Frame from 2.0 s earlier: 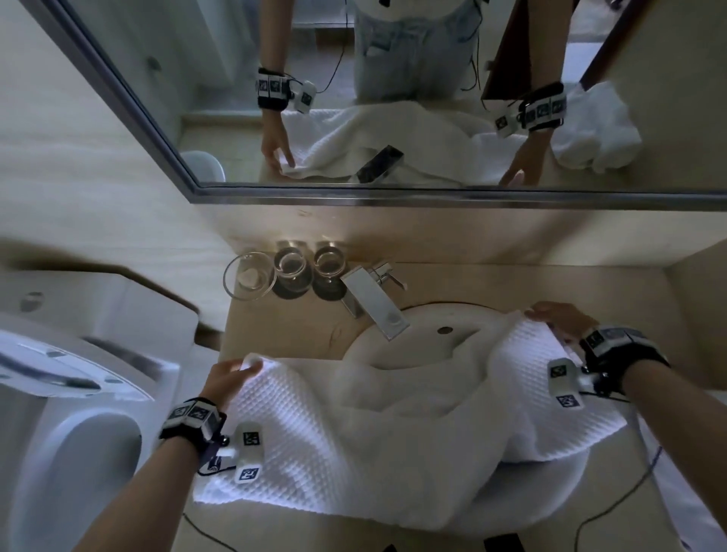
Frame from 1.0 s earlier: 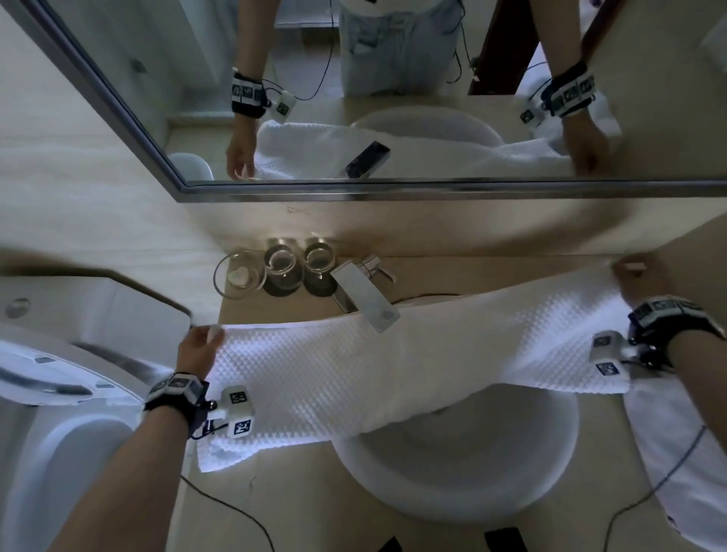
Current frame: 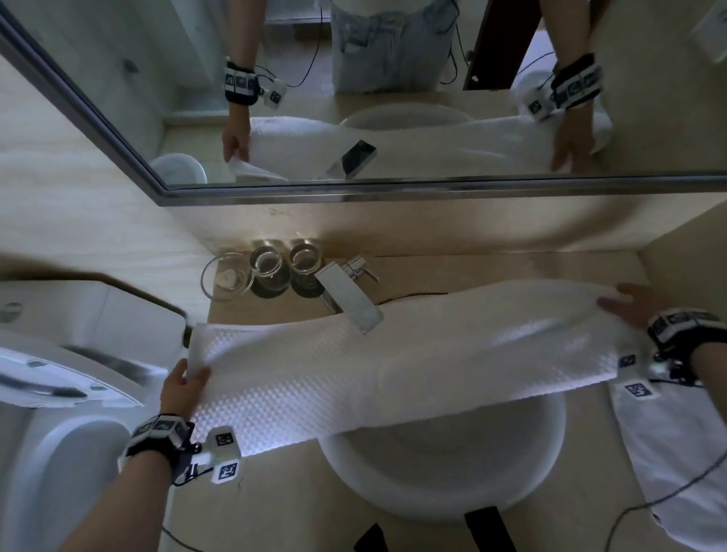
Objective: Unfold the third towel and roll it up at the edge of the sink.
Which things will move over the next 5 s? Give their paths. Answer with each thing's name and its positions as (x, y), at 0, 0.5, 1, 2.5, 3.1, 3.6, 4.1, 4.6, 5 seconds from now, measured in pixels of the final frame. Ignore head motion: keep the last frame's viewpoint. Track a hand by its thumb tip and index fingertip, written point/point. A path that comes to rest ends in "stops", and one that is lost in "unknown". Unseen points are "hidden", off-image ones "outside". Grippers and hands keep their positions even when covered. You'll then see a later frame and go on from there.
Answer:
white waffle-textured towel: (403, 362) (412, 366) (404, 361) (414, 350) (412, 347) (412, 350) (412, 351) (414, 353) (417, 358)
left hand: (208, 371)/(206, 369) (231, 396)/(217, 392) (230, 380)/(198, 352) (351, 333)/(348, 317) (349, 321)/(346, 310) (358, 334)/(345, 310) (302, 407)/(294, 403) (316, 418)/(314, 419) (313, 441)/(309, 437)
right hand: (588, 300)/(615, 291) (592, 321)/(605, 314) (588, 294)/(604, 275) (561, 348)/(583, 338) (546, 359)/(562, 372) (557, 362)/(565, 386) (568, 381)/(587, 371) (557, 389)/(579, 362) (578, 358)/(579, 359)

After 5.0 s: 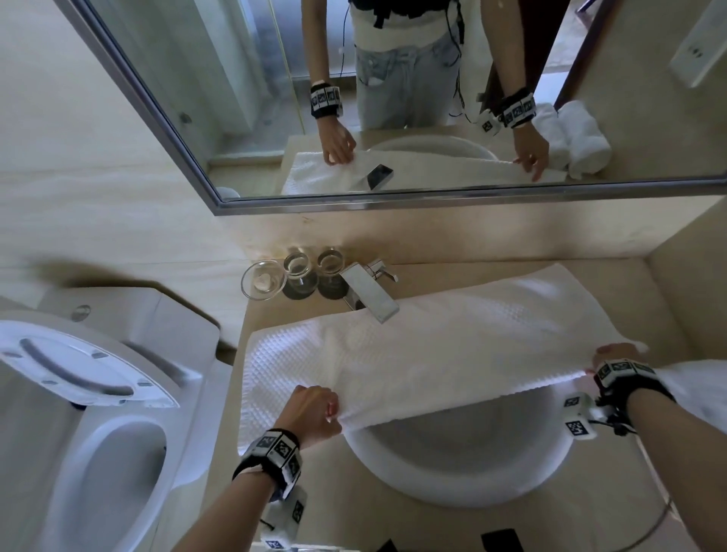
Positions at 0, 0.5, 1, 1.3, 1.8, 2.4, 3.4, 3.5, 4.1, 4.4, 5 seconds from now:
white waffle-textured towel: (432, 353) (428, 359) (416, 358) (416, 358) (412, 360) (415, 358) (427, 361) (428, 363) (426, 361) (428, 360) (440, 365)
left hand: (336, 420)/(332, 417) (333, 409)/(324, 416) (273, 390)/(269, 375) (257, 383)/(253, 368) (286, 357)/(286, 337) (265, 347)/(279, 359) (310, 364)/(310, 360) (306, 365)/(310, 361) (292, 368)/(310, 366) (307, 366)/(312, 361) (336, 358)/(329, 356)
right hand: (585, 352)/(587, 355) (574, 369)/(592, 348) (475, 412)/(473, 410) (368, 487)/(371, 494) (295, 450)/(299, 457) (294, 481)/(305, 451) (334, 467)/(340, 468) (335, 472)/(346, 467) (317, 476)/(336, 455) (334, 466)/(345, 461) (373, 445)/(375, 457)

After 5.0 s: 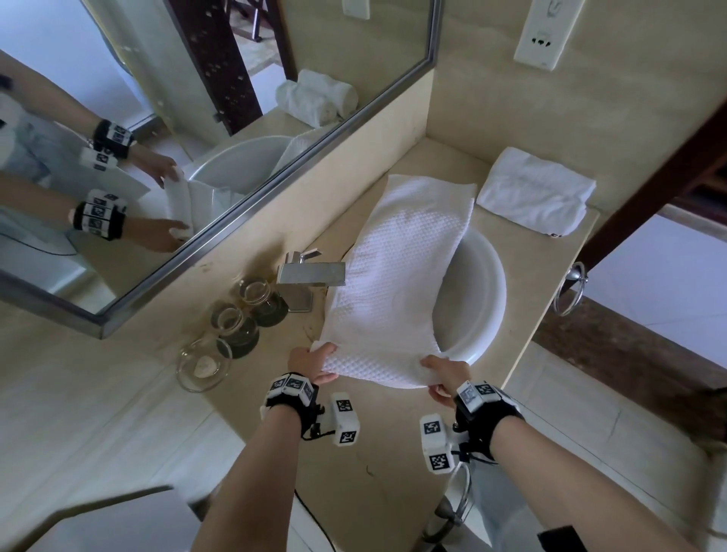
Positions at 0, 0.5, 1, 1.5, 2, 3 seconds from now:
white waffle-textured towel: (395, 287) (396, 280) (397, 278) (403, 278) (402, 279) (407, 276)
left hand: (336, 346)/(327, 353) (343, 352)/(338, 335) (347, 327)/(336, 332) (353, 328)/(342, 334) (350, 314)/(336, 329) (360, 316)/(342, 322)
right hand: (420, 363)/(428, 369) (424, 355)/(438, 353) (434, 369)/(443, 338) (431, 360)/(431, 360) (437, 332)/(437, 353) (443, 324)/(443, 336)

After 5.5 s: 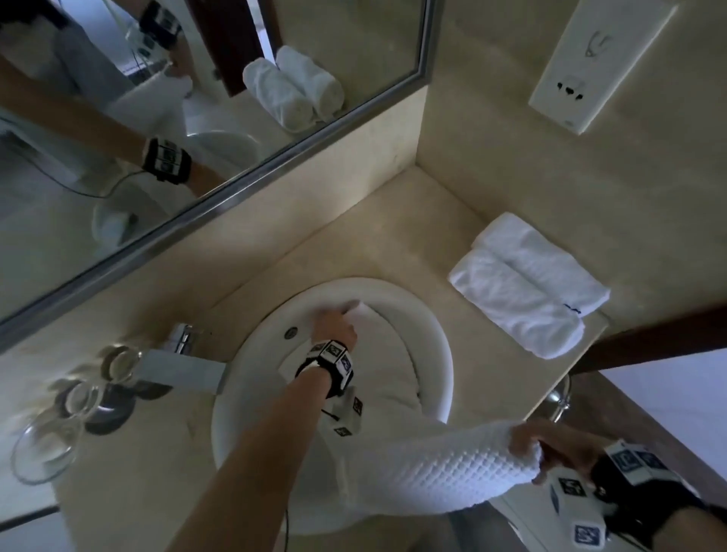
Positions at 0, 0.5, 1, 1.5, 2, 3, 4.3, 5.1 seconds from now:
white waffle-textured towel: (398, 438) (406, 413) (436, 339) (432, 334) (429, 341) (419, 323) (406, 301) (400, 293)
left hand: (349, 324)/(348, 313) (355, 293)/(347, 276) (405, 232)/(397, 189) (437, 440)/(419, 390) (416, 394)/(399, 399) (412, 395)/(394, 369) (377, 319)/(368, 335) (387, 328)/(370, 323)
right hand: (512, 456)/(514, 454) (528, 437)/(525, 436) (535, 381)/(552, 389) (523, 387)/(530, 389) (484, 370)/(504, 382) (482, 339)/(489, 346) (485, 320)/(478, 331) (454, 292)/(460, 309)

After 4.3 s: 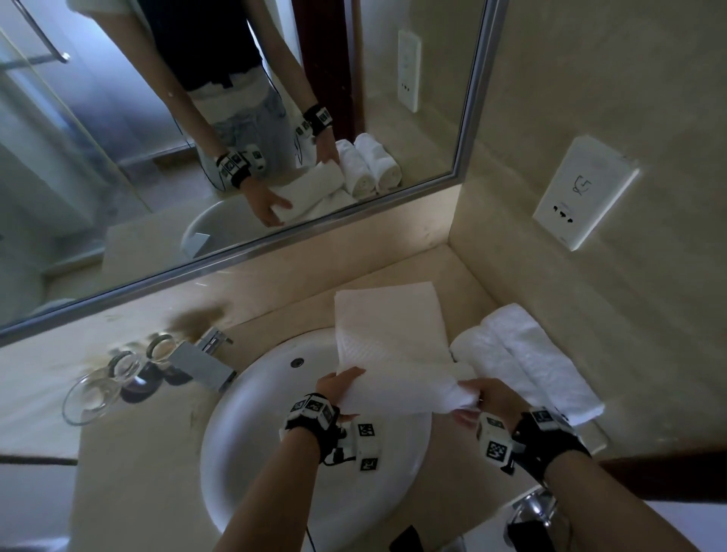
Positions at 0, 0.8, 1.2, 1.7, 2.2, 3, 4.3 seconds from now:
white waffle-textured towel: (395, 359) (394, 351) (394, 344) (392, 340) (392, 338) (392, 331) (387, 323)
left hand: (367, 369)/(357, 382) (371, 378)/(362, 371) (371, 358)/(362, 362) (369, 356)/(365, 361) (371, 348)/(359, 351) (369, 323)/(359, 345) (365, 320)/(345, 326)
right hand: (457, 395)/(453, 405) (442, 363)/(450, 382) (443, 370)/(446, 378) (437, 345)/(430, 368) (434, 333)/(433, 353) (435, 328)/(438, 344) (402, 349)/(389, 298)

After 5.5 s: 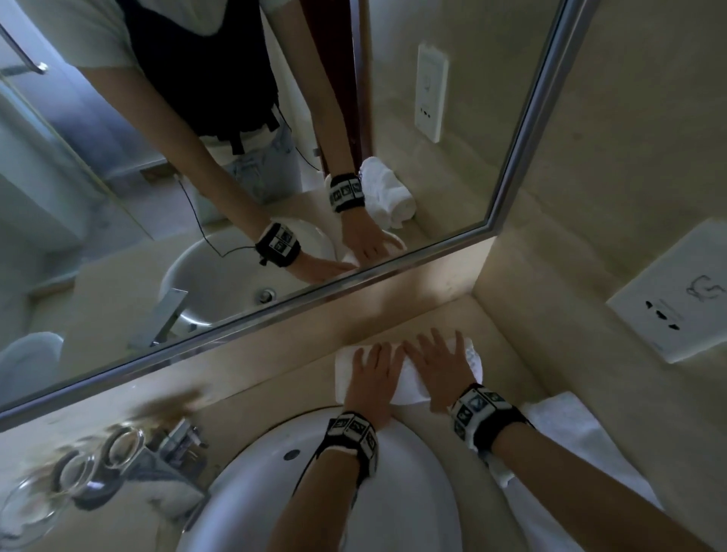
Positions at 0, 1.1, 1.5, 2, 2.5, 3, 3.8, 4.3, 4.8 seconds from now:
white waffle-textured towel: (408, 372) (433, 327) stops
rolled plain white towel: (534, 495) (534, 495) (534, 495) (551, 523) (534, 497) (480, 452) (472, 366) (471, 362) (480, 365)
left hand: (388, 428)/(393, 359) (427, 365)/(418, 318) (431, 365)/(418, 300) (540, 503)/(576, 476) (553, 530)/(572, 488) (464, 479)/(481, 424) (475, 404)/(458, 373) (467, 401)/(452, 359) (499, 423)/(504, 367)
right hand: (431, 402)/(407, 338) (468, 341)/(458, 306) (482, 350)/(483, 301) (597, 442)/(588, 428) outside/(589, 523) (499, 494)/(509, 432) (505, 380)/(499, 357) (505, 360)/(503, 332) (553, 379)/(567, 345)

